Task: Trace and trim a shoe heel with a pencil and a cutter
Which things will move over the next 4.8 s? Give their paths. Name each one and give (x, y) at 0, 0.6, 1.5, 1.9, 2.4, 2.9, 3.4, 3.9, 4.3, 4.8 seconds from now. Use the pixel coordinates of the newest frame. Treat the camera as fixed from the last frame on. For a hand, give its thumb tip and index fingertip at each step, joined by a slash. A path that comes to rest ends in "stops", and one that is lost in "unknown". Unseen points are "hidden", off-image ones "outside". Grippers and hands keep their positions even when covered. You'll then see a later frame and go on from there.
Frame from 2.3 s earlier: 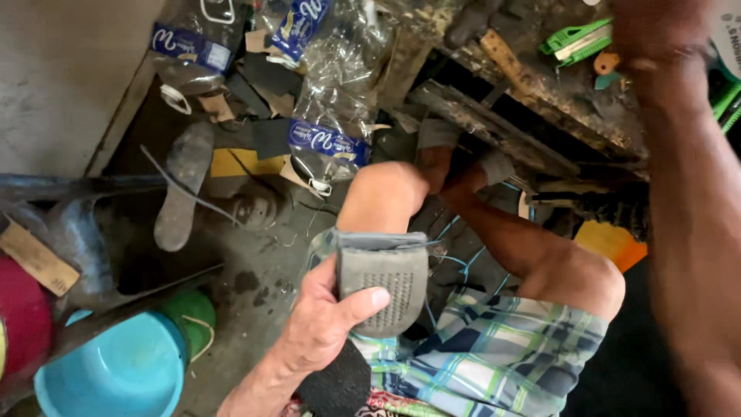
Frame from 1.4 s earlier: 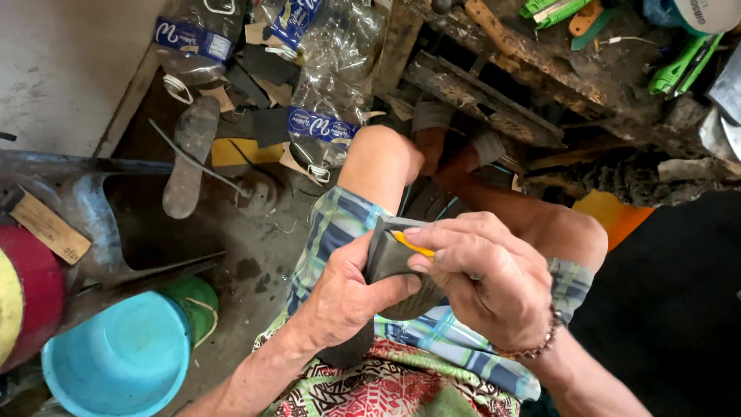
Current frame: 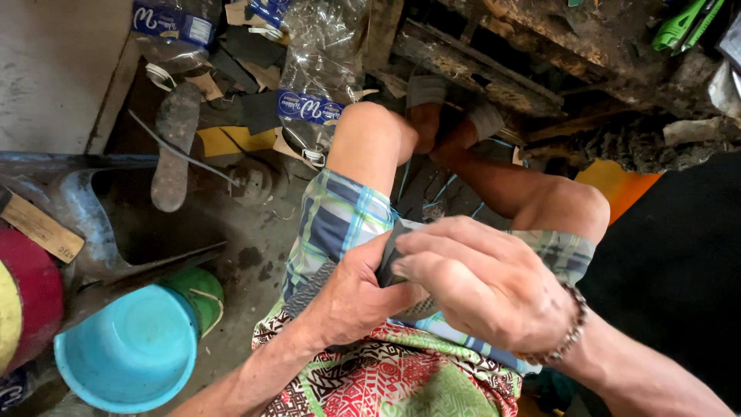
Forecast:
worn grey treaded shoe heel: (403, 278) (419, 269) (411, 248) (409, 246) (455, 244) (436, 260) (435, 263) (441, 287) (416, 292) (386, 288)
dark grey rubber heel blank: (394, 237) (403, 217) (403, 207) (390, 220) (360, 227) (346, 214) stops
dark grey rubber heel blank: (313, 297) (313, 297) (313, 297) (313, 297) (313, 297) (313, 297) (327, 313) (335, 315) (368, 314) (357, 293)
short yellow pencil: hidden (438, 234) (474, 244) (433, 229) hidden hidden hidden (457, 271) (431, 279) (410, 272)
left hand: (422, 283)/(414, 271) (429, 276)/(432, 245) (416, 262)/(414, 210) (383, 239)/(388, 217) (314, 195)/(349, 182) (297, 202)/(301, 176) (320, 313)/(304, 320) (315, 307)/(312, 278) (331, 236)/(382, 224) (347, 262)/(374, 206)
right hand: (431, 281)/(408, 262) (440, 250)/(475, 245) (441, 280)/(458, 235) (373, 291)/(426, 214) (478, 252)/(437, 224) (458, 259)/(419, 251) (455, 267)/(419, 252) (435, 339)/(440, 246) (407, 350)/(407, 249) (353, 336)/(397, 242)

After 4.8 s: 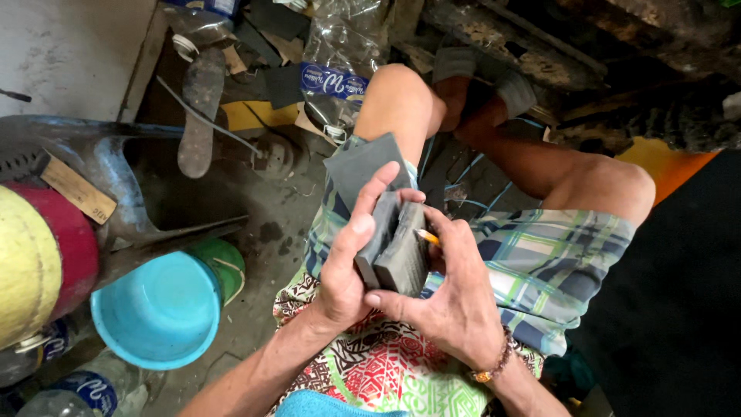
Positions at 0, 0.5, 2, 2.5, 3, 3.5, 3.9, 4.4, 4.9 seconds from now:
worn grey treaded shoe heel: (405, 253) (407, 243) (427, 233) (437, 242) (455, 278) (445, 262) (443, 273) (434, 275) (441, 283)
dark grey rubber heel blank: (377, 239) (380, 230) (428, 265) (440, 254) (449, 246) (439, 224) (442, 234) (438, 235) (439, 243)
short yellow pencil: (431, 237) (431, 227) (545, 252) (539, 254) (519, 255) (517, 240) (483, 245) (438, 247) (493, 241)
left hand: (367, 222)/(396, 168) (374, 220)/(412, 163) (387, 216)/(449, 188) (399, 226)/(460, 197) (429, 295)/(473, 228) (453, 278)/(458, 212) (451, 280)/(469, 225) (448, 279)/(458, 260) (446, 292)/(452, 243)
right hand: (369, 299)/(418, 207) (374, 294)/(422, 197) (496, 266)/(497, 237) (499, 269)/(490, 233) (489, 285)/(477, 258) (505, 266)/(492, 226) (482, 256)/(489, 244) (452, 254)/(455, 242) (507, 248)/(496, 240)

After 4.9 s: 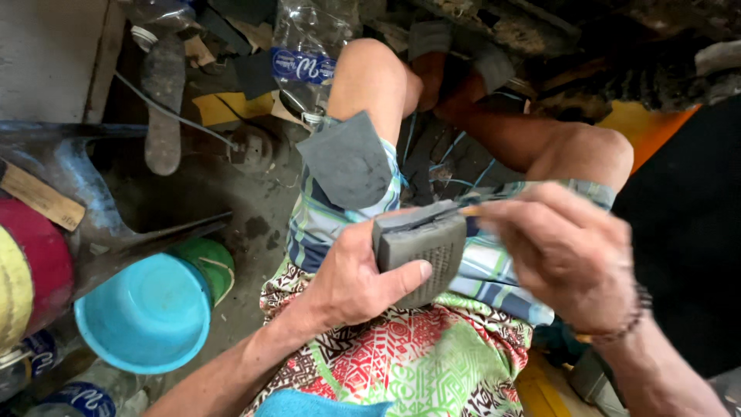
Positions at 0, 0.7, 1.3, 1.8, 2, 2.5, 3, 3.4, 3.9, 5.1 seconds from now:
worn grey treaded shoe heel: (424, 259) (423, 263) (453, 261) (477, 205) (486, 164) (479, 132) outside outside stops
dark grey rubber heel blank: (412, 217) (420, 217) (442, 223) (472, 178) (488, 128) (494, 61) (409, 55) (411, 99) (427, 100) (401, 79)
short yellow pencil: (471, 211) (424, 231) (501, 203) hidden hidden hidden hidden outside outside outside
left hand: (427, 268)/(432, 218) (437, 266)/(442, 245) (459, 278)/(468, 220) (483, 209)/(472, 154) (491, 155)/(492, 109) (498, 81)/(498, 30) (430, 81)/(408, 43) (411, 124)/(384, 83) (421, 107)/(419, 95) (388, 94)/(398, 62)
right hand: (487, 218)/(475, 210) (448, 248)/(437, 229) (515, 216)/(503, 199) (493, 188)/(475, 189) (490, 155)/(486, 144) (503, 111)/(478, 106) outside outside outside outside

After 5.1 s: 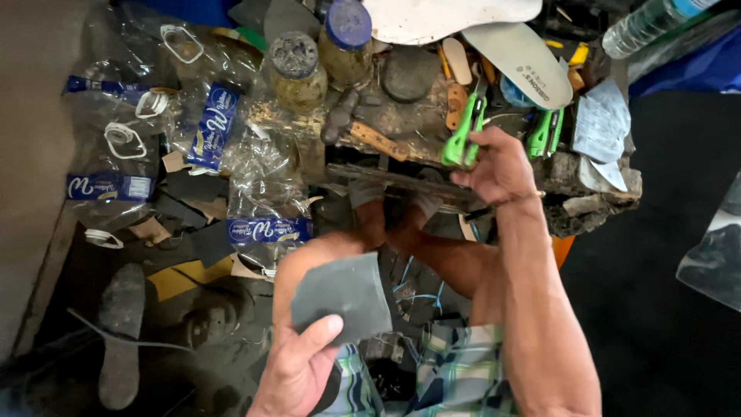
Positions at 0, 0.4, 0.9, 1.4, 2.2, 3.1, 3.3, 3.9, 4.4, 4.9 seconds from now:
dark grey rubber heel blank: (343, 300) (367, 232) (437, 182) stops
green snap-blade cutter: (465, 130) (464, 166) (502, 241) (493, 270) (485, 265) (486, 241) (484, 255) (484, 240) (478, 230) (475, 229)
left hand: (334, 320)/(337, 282) (366, 229)/(374, 219) (441, 175)/(437, 180) (438, 176)/(428, 178) (444, 177)/(435, 179) (443, 176)/(434, 179) stops
right hand: (473, 138)/(475, 138) (464, 175)/(463, 164) (499, 240)/(500, 221) (501, 259)/(474, 265) (489, 254)/(467, 268) (486, 234)/(468, 252) (485, 249)/(468, 267) (484, 232)/(469, 255) (477, 224)/(463, 243) (474, 228)/(461, 243)

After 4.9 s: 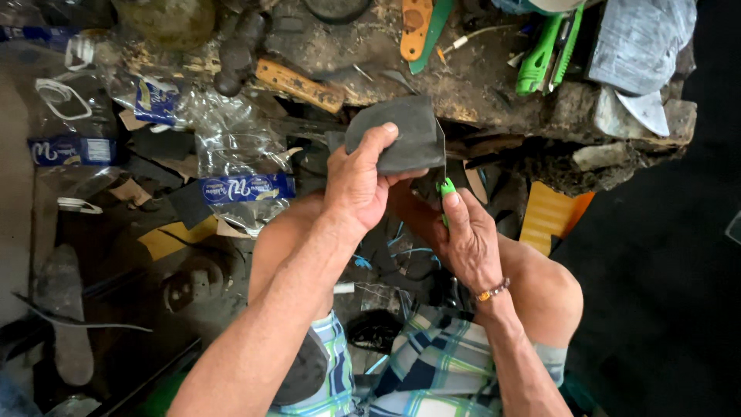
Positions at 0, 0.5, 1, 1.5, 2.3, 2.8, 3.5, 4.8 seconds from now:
dark grey rubber heel blank: (396, 134) (399, 138) (401, 137) (405, 135) (408, 144) (413, 141) stops
green snap-blade cutter: (448, 198) (448, 192) (449, 182) (449, 170) (447, 207) (454, 208) (454, 188) (457, 171)
left hand: (396, 125)/(388, 130) (400, 128)/(394, 134) (402, 128)/(396, 133) (403, 127)/(398, 130) (409, 148)/(377, 116) (446, 178)/(392, 103) (443, 176)/(396, 109) (439, 174)/(397, 112)
right hand: (449, 196)/(435, 213) (451, 189)/(436, 208) (449, 177)/(438, 198) (450, 166)/(440, 189) (453, 183)/(434, 192) (460, 180)/(441, 196) (460, 189)/(443, 195) (457, 172)/(448, 164)

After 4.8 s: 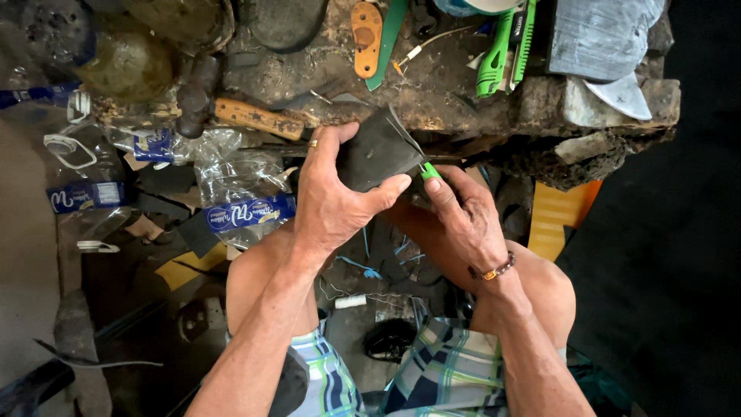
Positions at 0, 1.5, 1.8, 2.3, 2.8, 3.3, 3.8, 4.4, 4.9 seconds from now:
dark grey rubber heel blank: (377, 152) (388, 169) (387, 169) (388, 168) (389, 167) (392, 167) (394, 166) (396, 167) (401, 167)
green snap-blade cutter: (431, 176) (439, 196) (438, 189) (437, 182) (437, 175) (439, 170) stops
left hand: (405, 183)/(356, 127) (400, 197)/(367, 131) (377, 202)/(361, 132) (376, 209)/(361, 134) (381, 208)/(361, 135) (381, 200)/(362, 136) (386, 200)/(363, 139) (388, 201)/(364, 141) (391, 205)/(365, 142)
right hand: (430, 178)/(423, 169) (422, 206)/(431, 202) (429, 200)/(435, 195) (436, 198)/(435, 187) (436, 189)/(434, 179) (437, 186)/(435, 173) (441, 185)/(440, 174) (439, 179)/(440, 173) (431, 185)/(441, 180)

